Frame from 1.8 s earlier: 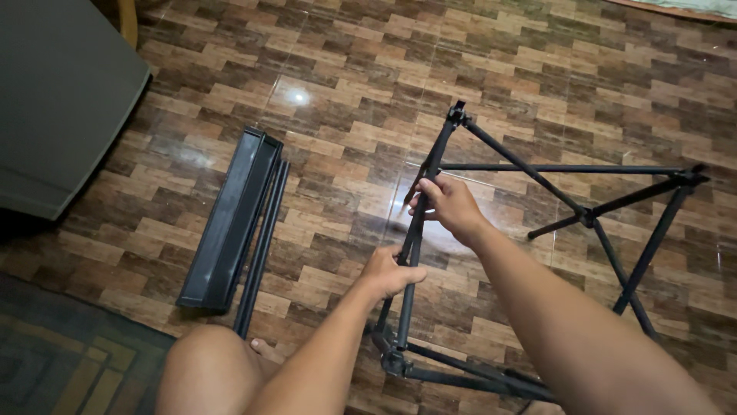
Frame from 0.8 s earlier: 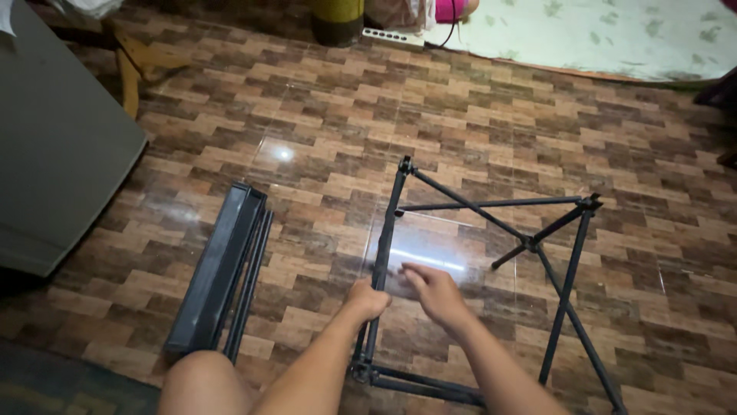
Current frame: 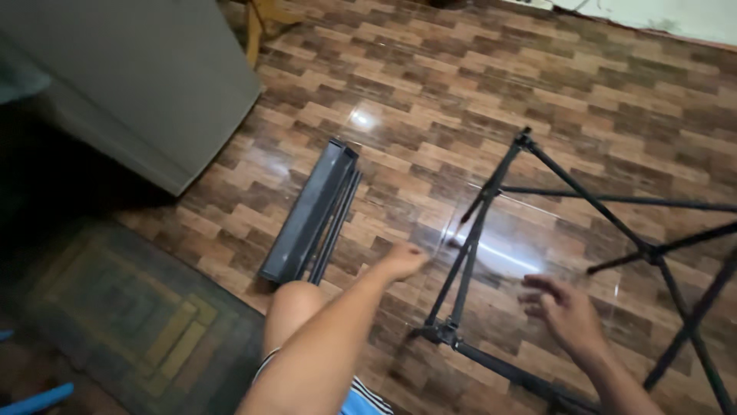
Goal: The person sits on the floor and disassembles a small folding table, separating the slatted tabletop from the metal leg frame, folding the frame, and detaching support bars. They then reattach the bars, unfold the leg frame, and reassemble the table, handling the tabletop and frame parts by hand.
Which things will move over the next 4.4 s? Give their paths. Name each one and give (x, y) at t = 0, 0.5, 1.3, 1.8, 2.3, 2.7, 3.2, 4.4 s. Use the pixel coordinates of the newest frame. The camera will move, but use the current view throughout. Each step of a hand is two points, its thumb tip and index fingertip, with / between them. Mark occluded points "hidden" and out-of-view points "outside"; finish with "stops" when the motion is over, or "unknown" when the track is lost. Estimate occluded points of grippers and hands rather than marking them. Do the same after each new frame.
black support bar: (336, 236) (336, 236) (336, 262) (333, 171) (642, 283) (730, 411) (680, 390) (588, 392)
left hand: (436, 252)/(434, 255) (323, 248)/(325, 248) (325, 289)/(328, 289) (330, 198)/(323, 179) (477, 271)/(491, 247) (510, 307)/(510, 283) (465, 277)/(469, 282) (421, 306)/(427, 294)
right hand: (541, 295)/(525, 279) (530, 302)/(520, 296) (554, 290)/(542, 286) (519, 243)/(508, 238) (659, 276)/(679, 263) (599, 353)/(607, 331) (597, 358)/(602, 336) (559, 386)/(567, 365)

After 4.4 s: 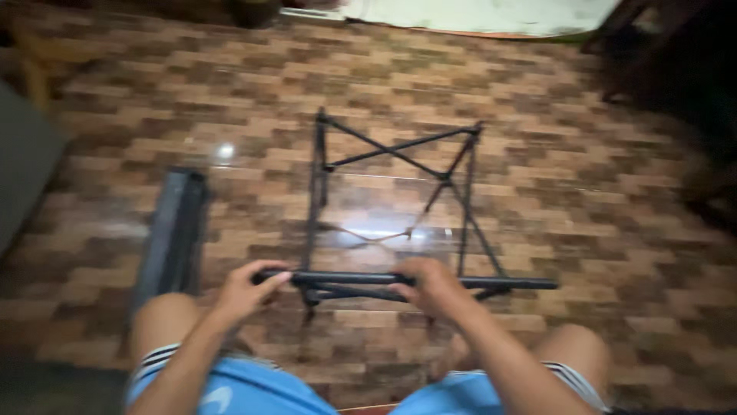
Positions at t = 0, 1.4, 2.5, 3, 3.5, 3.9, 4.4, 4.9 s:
black folding table leg frame: (397, 219) (397, 219) (397, 219) (397, 219) (397, 219) (397, 219) (397, 219) (431, 211)
black support bar: (405, 279) (406, 251) (156, 128) (214, 251) (214, 264) (220, 270) stops
left hand: (284, 278)/(288, 268) (273, 254)/(271, 240) (165, 122)/(179, 131) (226, 258)/(217, 254) (211, 288)/(215, 289) (218, 255)/(209, 262) (315, 251)/(310, 246) (335, 244)/(337, 252)
right hand: (393, 287)/(394, 270) (395, 259)/(395, 244) (259, 166)/(249, 152) (389, 204)/(388, 203) (405, 208)/(405, 208) (371, 202)/(371, 206) (340, 194)/(341, 199) (322, 206)/(323, 210)

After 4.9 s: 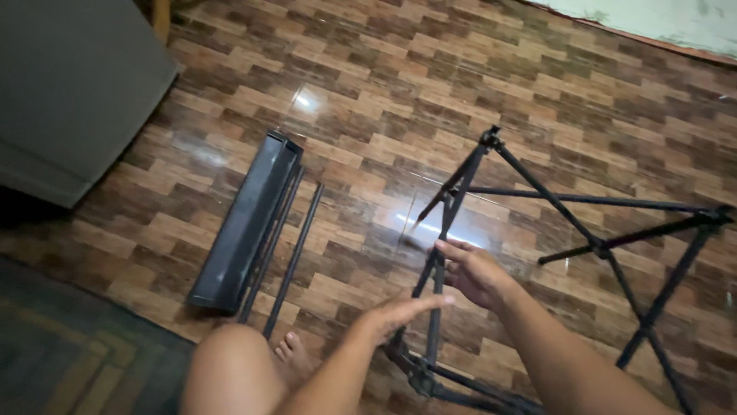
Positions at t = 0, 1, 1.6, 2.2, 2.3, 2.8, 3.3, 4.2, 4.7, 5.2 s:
black folding table leg frame: (558, 274) (554, 277) (526, 282) (484, 276) (484, 276) (472, 239) (476, 240) (483, 249) (480, 254) (480, 254)
left hand: (447, 301)/(435, 297) (441, 298)/(432, 299) (432, 290)/(423, 280) (407, 273)/(391, 237) (408, 275)/(390, 240) (382, 236)/(378, 217) (392, 235)/(393, 222) (372, 265)/(379, 266) (378, 296)/(380, 262) (377, 298)/(378, 266)
right hand: (439, 242)/(434, 241) (431, 230)/(431, 234) (505, 255)/(513, 241) (632, 328)/(660, 312) (619, 348)/(625, 344) (610, 327)/(607, 289) (604, 322)/(595, 298) (607, 353)/(590, 345) (608, 368)/(598, 353) (612, 373)/(606, 349)

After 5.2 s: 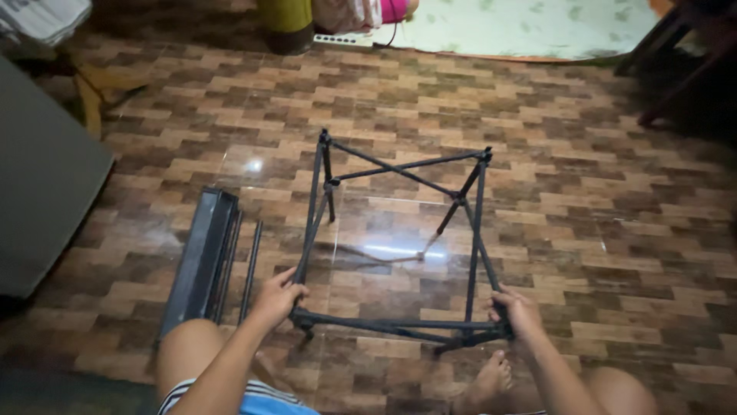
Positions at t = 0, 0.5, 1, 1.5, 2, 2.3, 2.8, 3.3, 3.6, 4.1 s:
black support bar: (249, 286) (249, 286) (249, 286) (249, 286) (249, 286) (249, 286) (244, 282) (246, 170) (388, 256) (404, 303)
left hand: (308, 286)/(307, 264) (305, 271)/(312, 274) (303, 289)/(305, 284) (304, 286)/(311, 285) (233, 260)/(233, 261) (245, 284)/(242, 282) (250, 294)/(241, 289) (237, 201)/(234, 184) (358, 262)/(365, 251) (371, 313)/(389, 296)
right hand: (495, 294)/(494, 281) (496, 285)/(490, 286) (499, 306)/(496, 306) (501, 304)/(497, 304) (404, 264)/(411, 253) (276, 347)/(277, 334) (254, 353)/(253, 342) (465, 233)/(466, 215) (431, 266)/(433, 237) (436, 310)/(432, 293)

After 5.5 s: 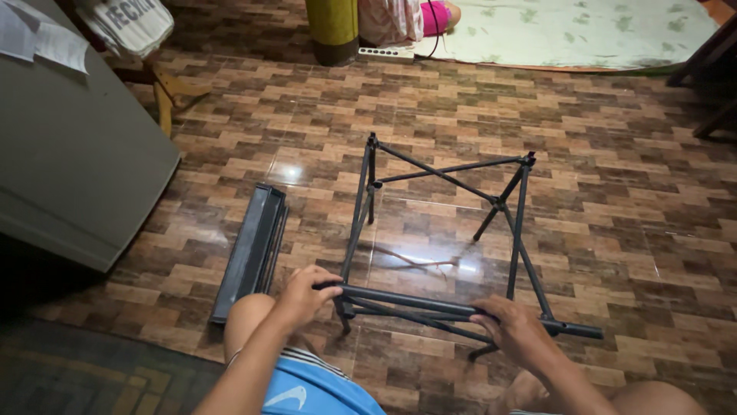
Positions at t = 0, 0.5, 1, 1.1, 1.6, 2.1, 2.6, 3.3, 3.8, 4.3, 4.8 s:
black support bar: (455, 308) (437, 306) (438, 308) (439, 308) (446, 309) (448, 309) (449, 312) (453, 316) (453, 317) (454, 316) (433, 311)
left hand: (337, 291)/(337, 279) (326, 293)/(330, 281) (325, 296)/(327, 280) (326, 296)/(329, 278) (326, 296)/(328, 280) (329, 298)/(333, 284) (320, 250)/(325, 259) (361, 262)/(365, 276) (362, 262)/(362, 273) (360, 260)/(359, 271) (325, 259)/(329, 272)
right hand: (475, 317)/(474, 306) (520, 330)/(515, 305) (571, 339)/(563, 321) (569, 338)/(563, 320) (572, 341)/(566, 322) (558, 343)/(553, 327) (491, 328)/(477, 311) (494, 330)/(487, 315) (493, 330)/(487, 318) (500, 332)/(488, 317) (534, 310)/(527, 292)

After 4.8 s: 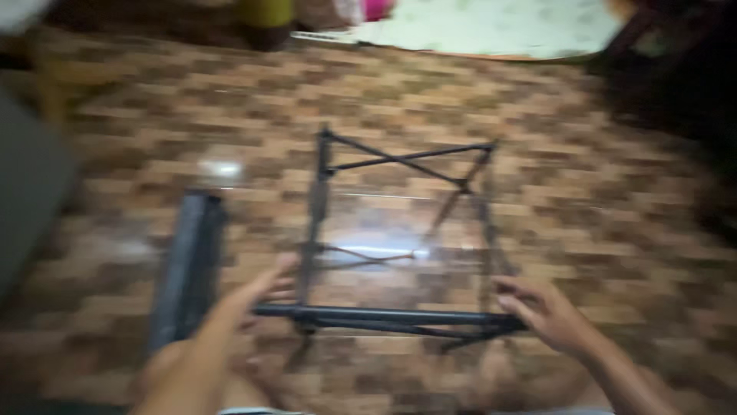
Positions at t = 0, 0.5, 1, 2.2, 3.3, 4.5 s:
black support bar: (405, 316) (393, 313) (408, 315) (428, 310) (423, 317) (396, 320)
left hand: (279, 272)/(285, 285) (271, 266)/(285, 279) (255, 283)/(268, 301) (270, 274)/(270, 289) (269, 270)/(265, 283) (271, 265)/(267, 278)
right hand: (505, 300)/(494, 282) (546, 320)/(535, 315) (549, 321)/(539, 316) (556, 315)/(550, 313) (558, 313)/(550, 318) (545, 302)/(543, 313)

